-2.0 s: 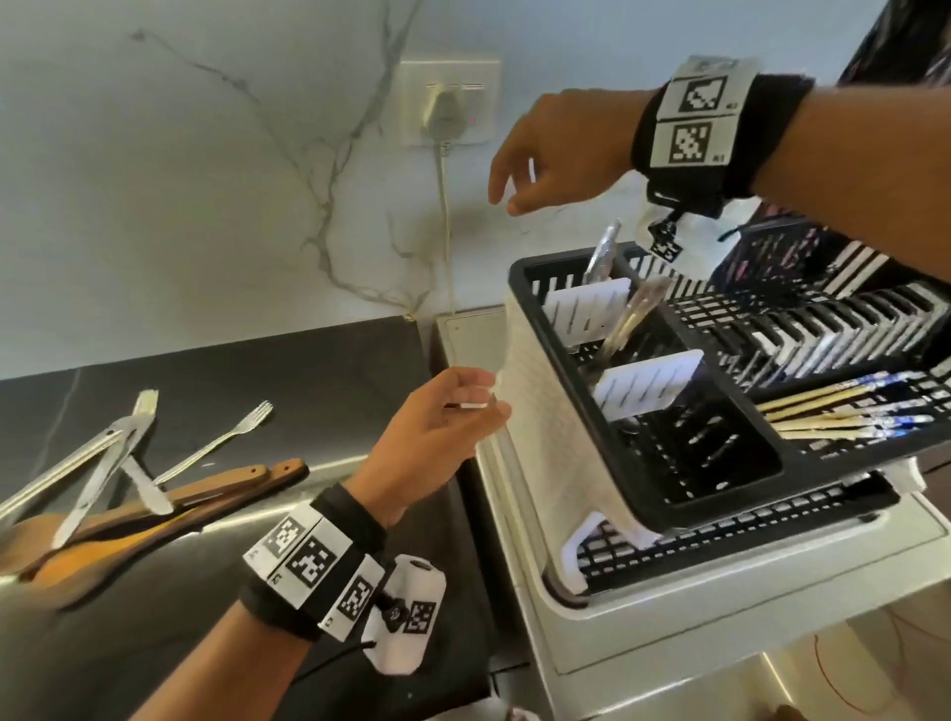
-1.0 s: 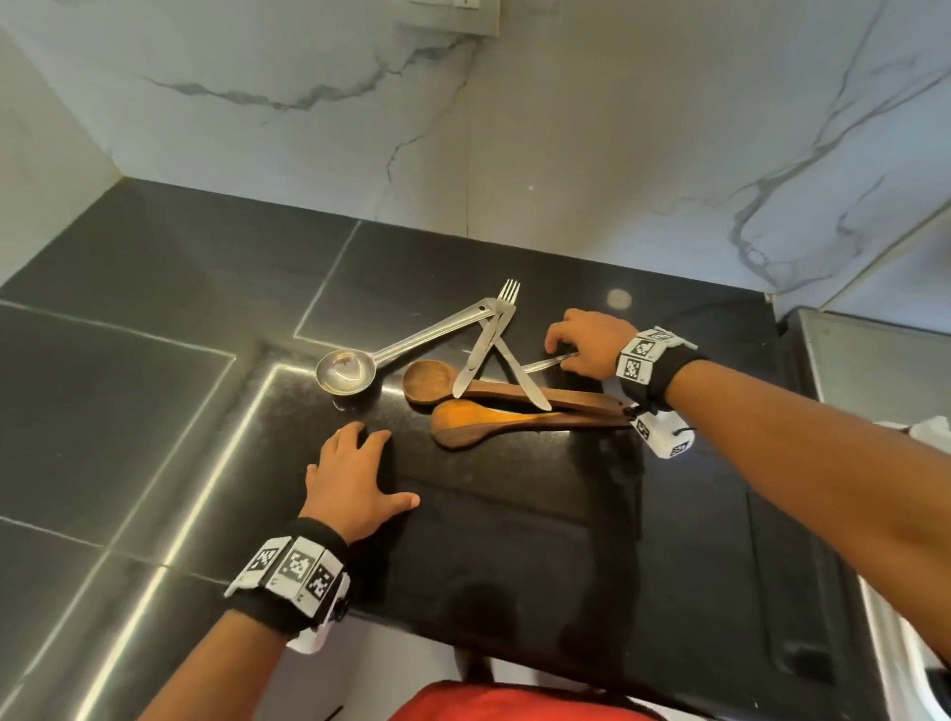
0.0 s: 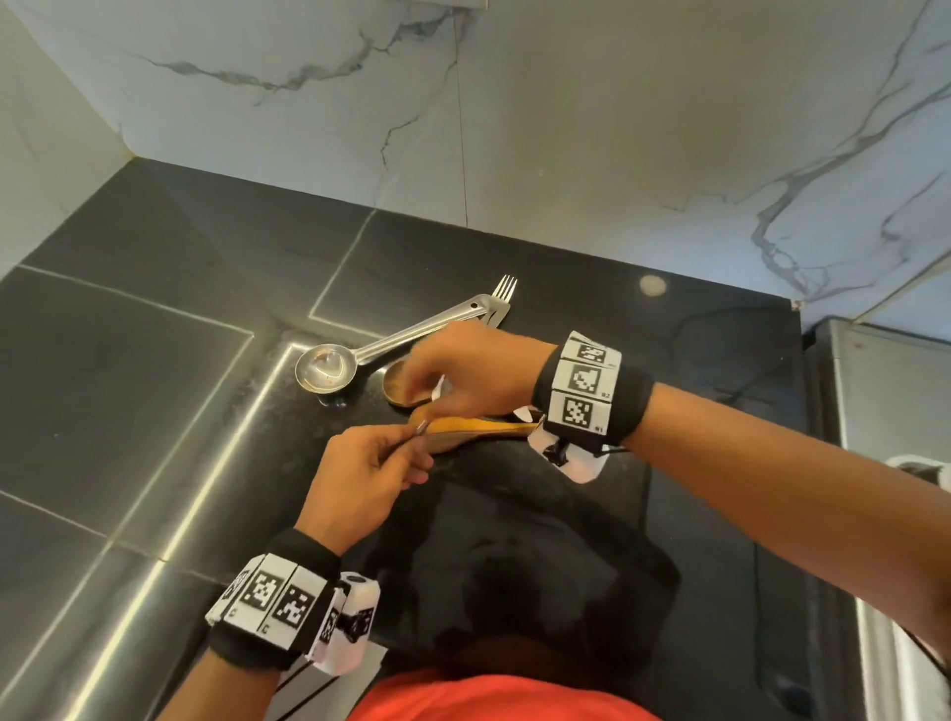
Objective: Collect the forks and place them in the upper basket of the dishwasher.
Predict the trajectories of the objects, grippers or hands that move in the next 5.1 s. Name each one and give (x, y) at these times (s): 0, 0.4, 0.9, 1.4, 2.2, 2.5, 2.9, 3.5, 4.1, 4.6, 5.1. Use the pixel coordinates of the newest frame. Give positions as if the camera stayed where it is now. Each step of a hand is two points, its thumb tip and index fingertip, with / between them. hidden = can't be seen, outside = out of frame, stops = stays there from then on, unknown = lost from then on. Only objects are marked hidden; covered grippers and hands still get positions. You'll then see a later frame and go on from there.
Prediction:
steel fork: (423, 424) (313, 400) (298, 392) (351, 368) (357, 373) (348, 377) (383, 364) outside outside outside hidden
steel fork: (498, 306) (496, 302) (505, 310) (392, 370) (380, 388) (375, 392) (408, 366) outside outside outside hidden
left hand: (417, 441)/(434, 436) (328, 419)/(333, 398) (314, 416)/(322, 395) (360, 388)/(374, 376) (363, 392)/(379, 387) (359, 400)/(371, 392) (386, 419)/(399, 411) (710, 500)/(729, 496) outside outside outside
right hand: (423, 407)/(412, 400) (467, 330)/(496, 336) (486, 320)/(499, 324) (384, 386)/(388, 385) (366, 353)/(365, 380) (356, 362)/(347, 388) (394, 370)/(387, 400) outside outside outside outside

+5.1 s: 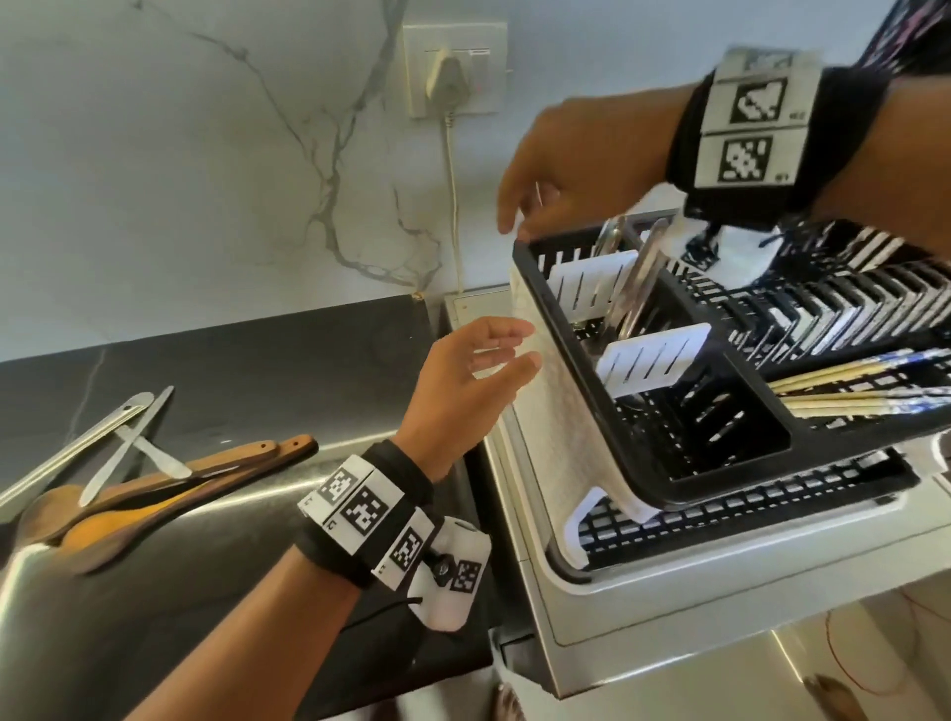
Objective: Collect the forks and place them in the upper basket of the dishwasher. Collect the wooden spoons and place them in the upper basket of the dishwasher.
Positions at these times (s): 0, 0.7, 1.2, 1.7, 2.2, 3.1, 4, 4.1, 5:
steel table knife: (153, 452) (153, 452) (146, 449) (178, 382) (166, 357) (133, 410) (223, 330) (250, 311) (791, 338)
steel table knife: (126, 444) (126, 444) (126, 444) (126, 444) (126, 444) (112, 456) (203, 337) (227, 320) (714, 374)
left hand: (541, 357)/(534, 322) (18, 591)/(3, 541) (10, 638)/(10, 577) (11, 642)/(8, 583) (9, 642)/(7, 583) (11, 636)/(6, 578) (18, 574)/(16, 539) (67, 538)/(57, 515) (619, 416)/(570, 330)
right hand: (518, 239)/(505, 240) (128, 432)/(149, 429) (140, 469)/(170, 465) (185, 378)/(187, 375) (130, 340)/(135, 334) (111, 448)/(111, 451) (233, 328)/(172, 333) (235, 309)/(205, 313) (717, 360)/(689, 365)

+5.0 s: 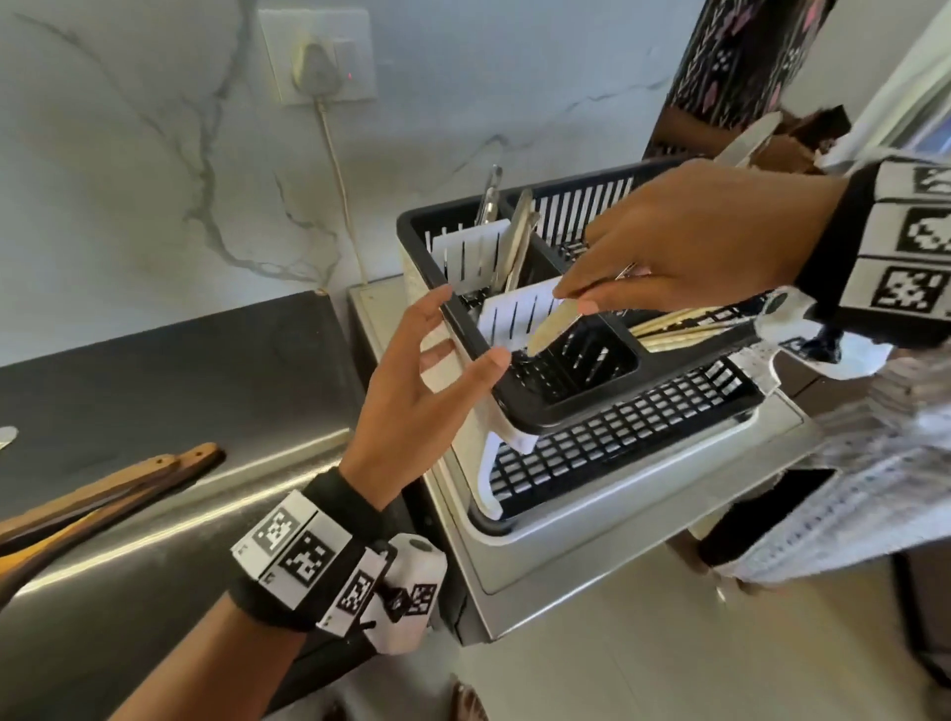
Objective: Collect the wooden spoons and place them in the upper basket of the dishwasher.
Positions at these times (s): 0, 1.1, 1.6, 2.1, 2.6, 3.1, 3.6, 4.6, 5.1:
steel table knife: (624, 274) (563, 377) hidden hidden hidden hidden hidden hidden hidden
pair of wooden spoons: (82, 513) (82, 513) (82, 513) (82, 513) (60, 528) (97, 501) (88, 495) outside outside
steel ladle: (6, 437) (6, 437) (6, 437) (6, 437) (6, 437) (6, 437) (6, 437) outside outside
left hand: (495, 357)/(449, 289) (506, 371)/(481, 320) (338, 416)/(341, 384) outside outside outside outside stops
right hand: (568, 297)/(552, 307) (505, 323)/(484, 337) (404, 355)/(397, 329) outside/(19, 448) outside (33, 527)/(35, 507) (41, 532)/(56, 516) outside outside

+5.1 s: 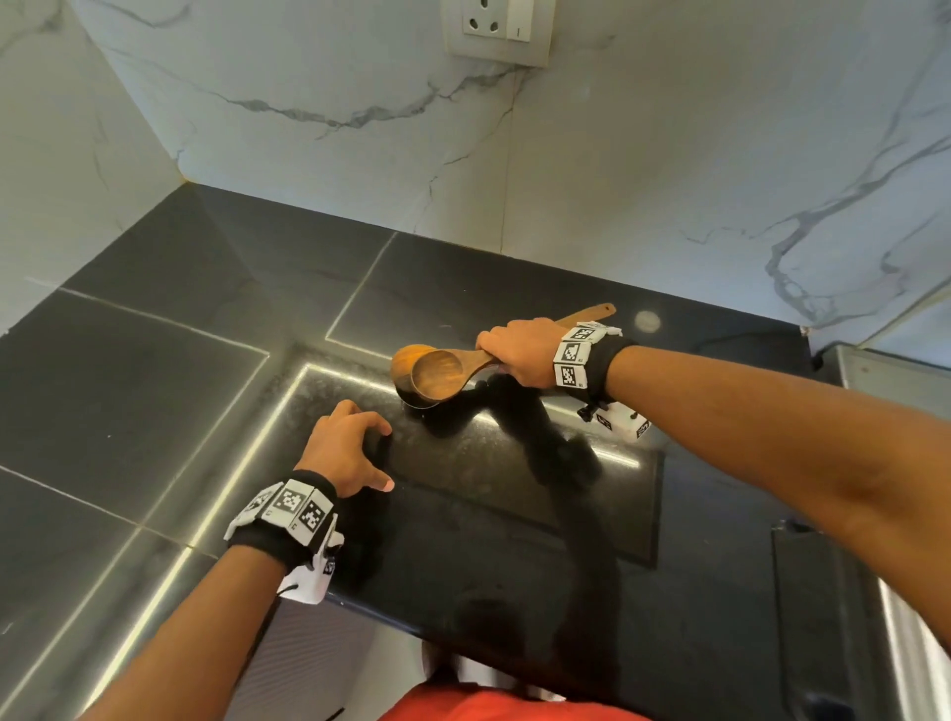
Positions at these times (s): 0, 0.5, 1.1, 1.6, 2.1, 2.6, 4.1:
pair of wooden spoons: (502, 351) (564, 380) (762, 333) outside outside outside outside
steel ladle: (483, 372) (535, 391) (691, 337) outside hidden hidden hidden
left hand: (392, 486)/(388, 434) (390, 489)/(386, 444) (548, 487)/(546, 464) outside outside outside outside
right hand: (494, 368)/(490, 365) (556, 397)/(551, 394) (755, 365)/(723, 344) outside outside outside outside

